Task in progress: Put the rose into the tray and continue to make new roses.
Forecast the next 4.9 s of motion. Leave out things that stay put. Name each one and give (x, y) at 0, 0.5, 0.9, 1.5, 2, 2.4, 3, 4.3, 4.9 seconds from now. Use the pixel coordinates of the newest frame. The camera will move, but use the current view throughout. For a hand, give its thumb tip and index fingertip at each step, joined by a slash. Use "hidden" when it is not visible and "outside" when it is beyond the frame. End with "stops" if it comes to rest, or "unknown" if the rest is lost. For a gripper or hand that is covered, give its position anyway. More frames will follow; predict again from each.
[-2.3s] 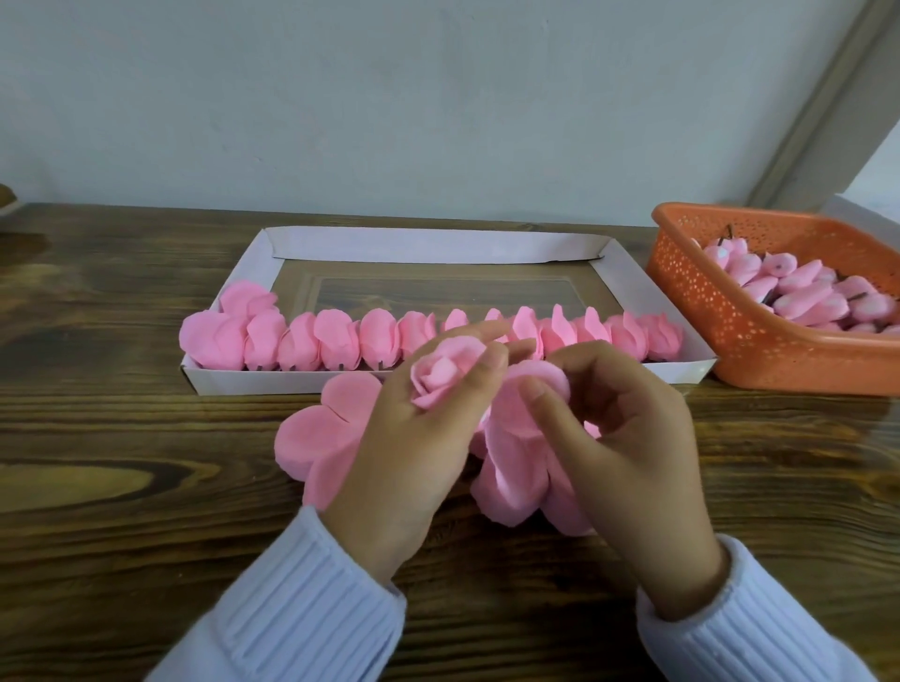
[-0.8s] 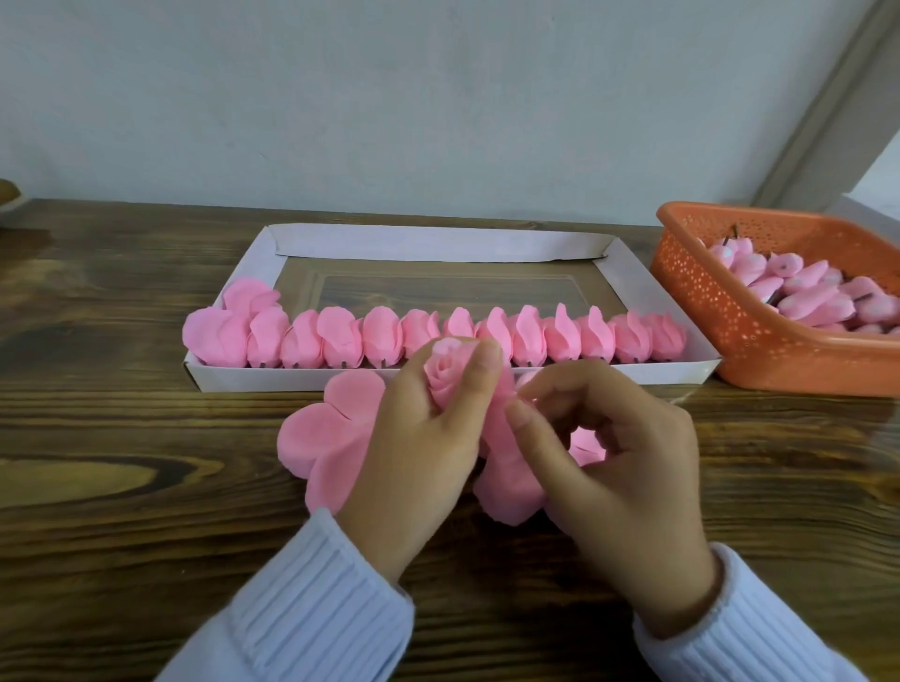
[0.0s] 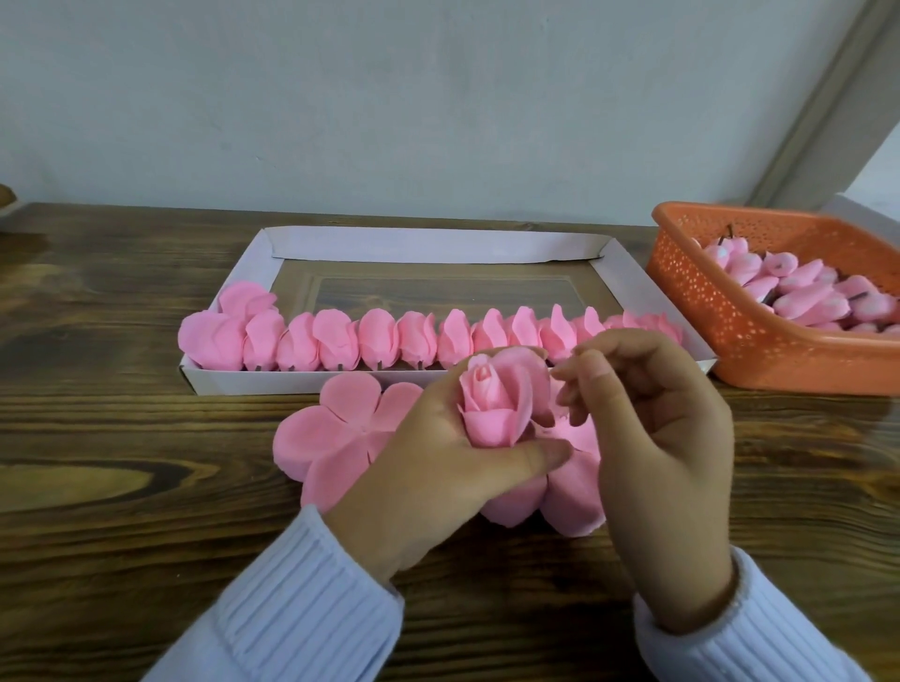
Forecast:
pink rose bud: (491, 398) (443, 372) (420, 367) (466, 383) (448, 393) (443, 396) (458, 400) (275, 367) (282, 367)
left hand: (569, 460)/(555, 381) (526, 387)/(504, 394) (494, 362)/(468, 328) (561, 423)/(571, 344) (525, 369)/(553, 393) (528, 369)/(538, 425) (552, 405)/(562, 409) (244, 301)/(253, 333) (252, 300)/(269, 327)
right hand: (574, 355)/(568, 359) (489, 405)/(475, 434) (469, 424)/(475, 455) (472, 418)/(459, 422) (492, 407)/(450, 428) (492, 413)/(449, 407) (497, 400)/(446, 394) (414, 436)/(410, 423) (392, 482)/(407, 490)

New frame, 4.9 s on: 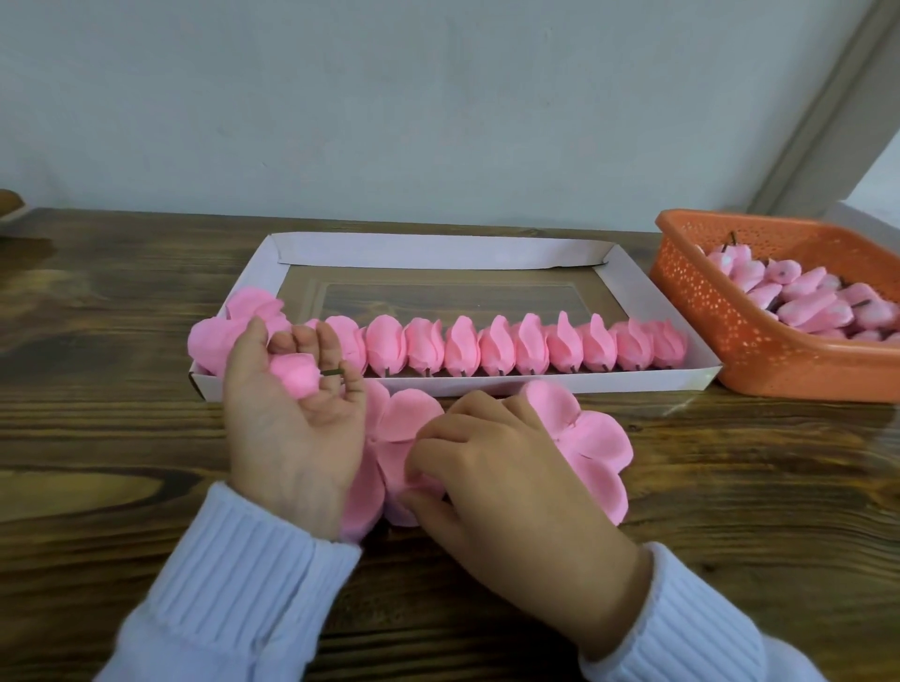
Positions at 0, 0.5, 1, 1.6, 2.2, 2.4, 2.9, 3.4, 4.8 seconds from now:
pink rose bud: (294, 374) (298, 375) (301, 374) (318, 367) (414, 388) (422, 391) (412, 380) (401, 374) (439, 392)
pink five-petal sheet: (380, 443) (383, 443) (384, 444) (405, 425) (512, 377) (518, 376) (503, 395) (522, 404) (497, 398)
left hand: (264, 308)/(281, 335) (268, 306)/(288, 334) (272, 305)/(292, 336) (292, 293)/(311, 331) (463, 329)/(439, 402) (468, 336)/(479, 352) (478, 334)/(464, 379) (405, 300)/(461, 327) (474, 343)/(466, 258)
right hand: (404, 489)/(418, 497) (420, 503)/(434, 512) (423, 496)/(432, 515) (482, 408)/(465, 403) (562, 340)/(560, 332) (567, 338)/(570, 330) (539, 350)/(483, 349) (521, 388)/(529, 397) (507, 408)/(475, 376)

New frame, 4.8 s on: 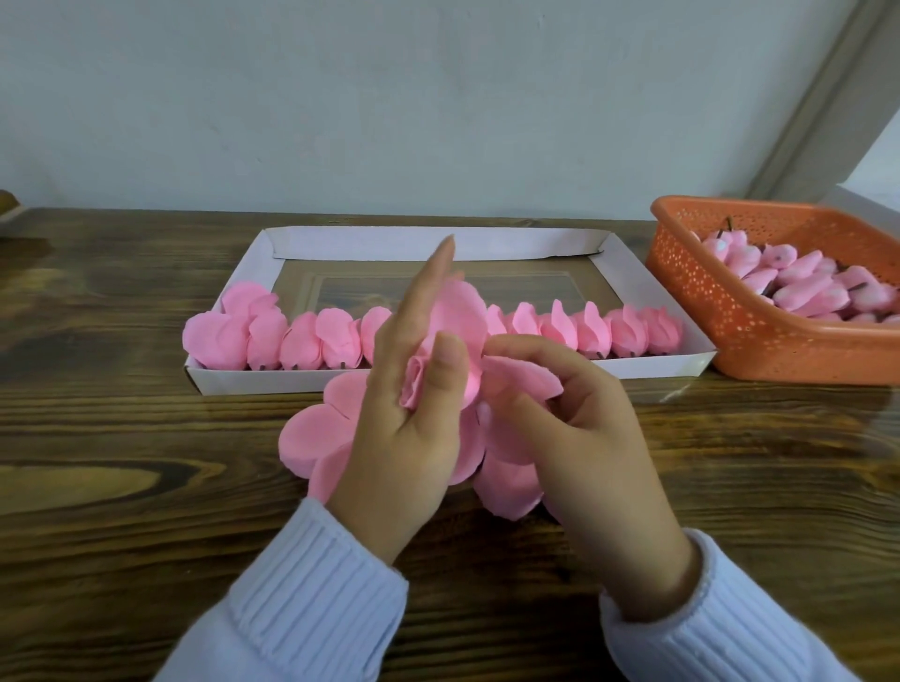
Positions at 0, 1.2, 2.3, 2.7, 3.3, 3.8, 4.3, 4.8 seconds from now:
pink rose bud: (425, 377) (422, 365) (461, 386) (457, 383) (451, 377) (451, 374) (430, 360) (437, 359)
pink five-petal sheet: (485, 382) (479, 411) (498, 421) (493, 423) (496, 427) (490, 423) (490, 397) (491, 398)
left hand: (458, 326)/(451, 243) (487, 343)/(531, 330) (538, 367)/(564, 379) (533, 373)/(562, 379) (500, 349)/(556, 363) (503, 335)/(554, 381) (509, 357)/(520, 346) (517, 364)/(539, 343)
right hand: (495, 393)/(464, 362) (472, 380)/(443, 350) (507, 360)/(512, 371) (489, 371)/(492, 361) (492, 369)/(501, 355) (504, 349)/(507, 347) (456, 416)/(493, 312) (463, 400)/(490, 324)

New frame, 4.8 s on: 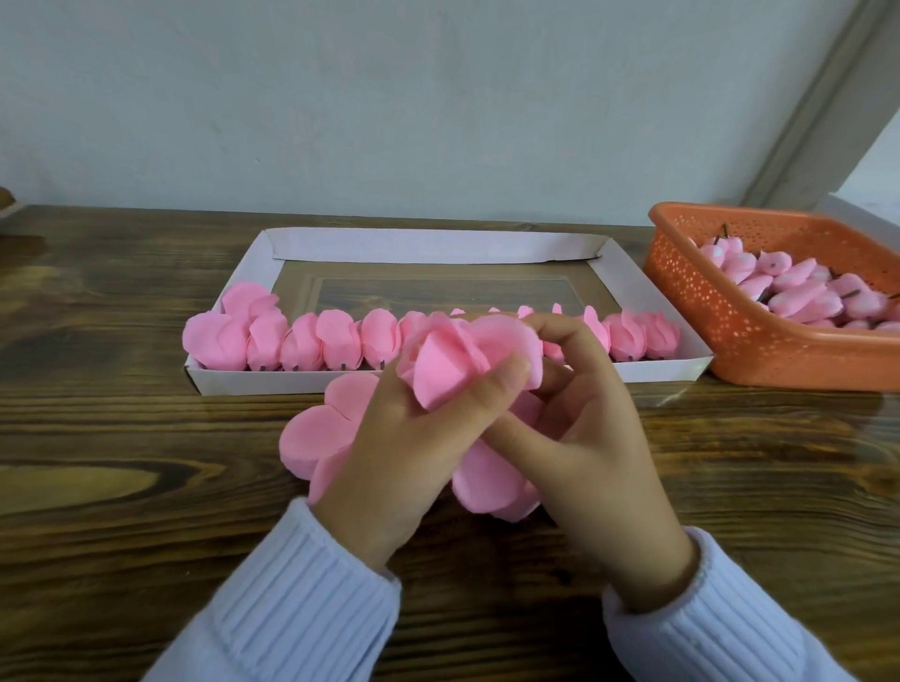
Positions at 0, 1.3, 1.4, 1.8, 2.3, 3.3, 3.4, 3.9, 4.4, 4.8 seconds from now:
pink rose bud: (443, 361) (451, 366) (449, 365) (465, 380) (472, 394) (406, 352) (411, 352) (431, 358) (466, 378) (433, 355)
pink five-petal sheet: (495, 401) (488, 436) (484, 436) (492, 453) (499, 465) (469, 409) (473, 409) (489, 401) (515, 410) (485, 409)
left hand: (523, 367)/(544, 346) (514, 370)/(549, 346) (514, 372)/(542, 342) (524, 398)/(544, 387) (534, 430)/(551, 411) (457, 330)/(491, 332) (478, 333)/(493, 355) (479, 333)/(482, 287) (518, 365)/(533, 324) (489, 335)/(513, 325)
right hand: (467, 402)/(494, 327) (484, 396)/(445, 358) (484, 382)/(457, 363) (504, 368)/(515, 371) (510, 370)/(466, 337) (489, 395)/(477, 412) (483, 392)/(495, 406) (508, 366)/(514, 365) (530, 348)/(531, 366) (507, 374)/(514, 338)

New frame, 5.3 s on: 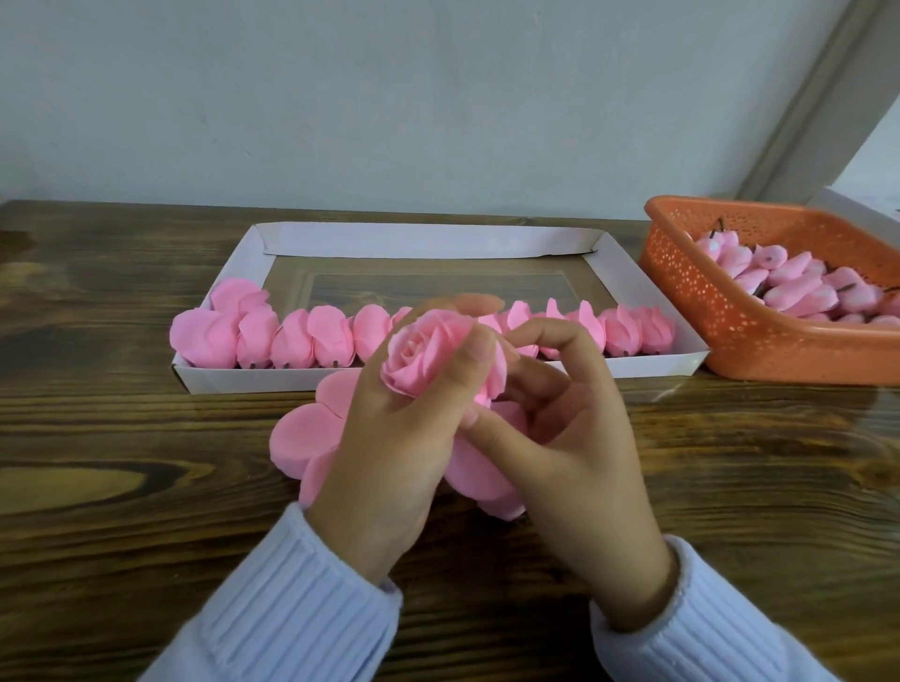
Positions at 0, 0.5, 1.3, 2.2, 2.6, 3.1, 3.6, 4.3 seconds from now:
pink rose bud: (427, 354) (480, 337) (437, 368) (455, 375) (459, 377) (466, 385) (405, 346) (443, 360)
pink five-petal sheet: (480, 405) (480, 407) (481, 433) (510, 411) (512, 403) (513, 394) (456, 387) (492, 388)
left hand: (510, 332)/(510, 317) (573, 450)/(563, 366) (514, 377)/(538, 354) (525, 380)/(574, 382) (538, 383)/(553, 371) (543, 410)/(560, 375) (464, 316)/(476, 353) (488, 350)/(508, 390)
right hand: (450, 412)/(498, 347) (487, 366)/(479, 326) (462, 404)/(444, 345) (511, 359)/(537, 343) (518, 357)/(552, 347) (531, 346)/(557, 334) (474, 381)/(491, 345) (507, 374)/(500, 365)

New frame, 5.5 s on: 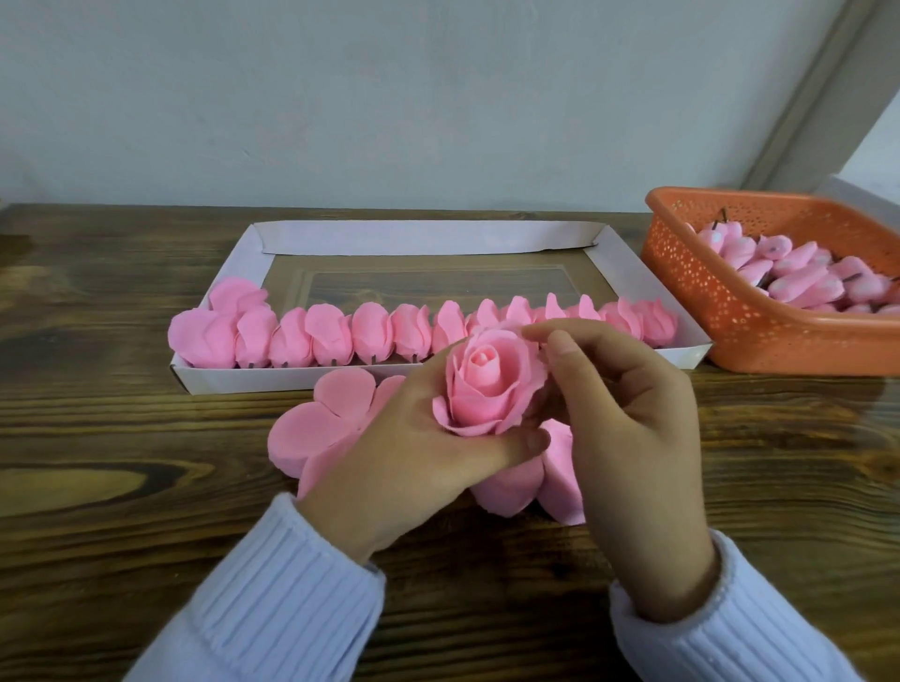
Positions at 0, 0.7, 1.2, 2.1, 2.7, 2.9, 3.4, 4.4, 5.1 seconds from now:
pink rose bud: (487, 378) (432, 351) (431, 348) (440, 366) (430, 370) (428, 374) (415, 373) (413, 383) (421, 381)
pink five-petal sheet: (495, 404) (449, 362) (445, 360) (456, 370) (446, 378) (443, 381) (431, 380) (427, 388) (436, 387)
left hand: (544, 438)/(544, 353) (516, 376)/(513, 381) (510, 387)/(498, 382) (525, 376)/(518, 362) (531, 387)/(513, 375) (523, 373)/(519, 380) (513, 367)/(507, 390) (513, 364)/(511, 409) (537, 374)/(510, 393)
right hand: (554, 339)/(521, 335) (485, 372)/(468, 395) (464, 390)/(460, 425) (460, 374)/(426, 398) (467, 383)/(415, 373) (462, 385)/(406, 376) (448, 393)/(418, 388) (459, 403)/(414, 386) (465, 387)/(418, 423)

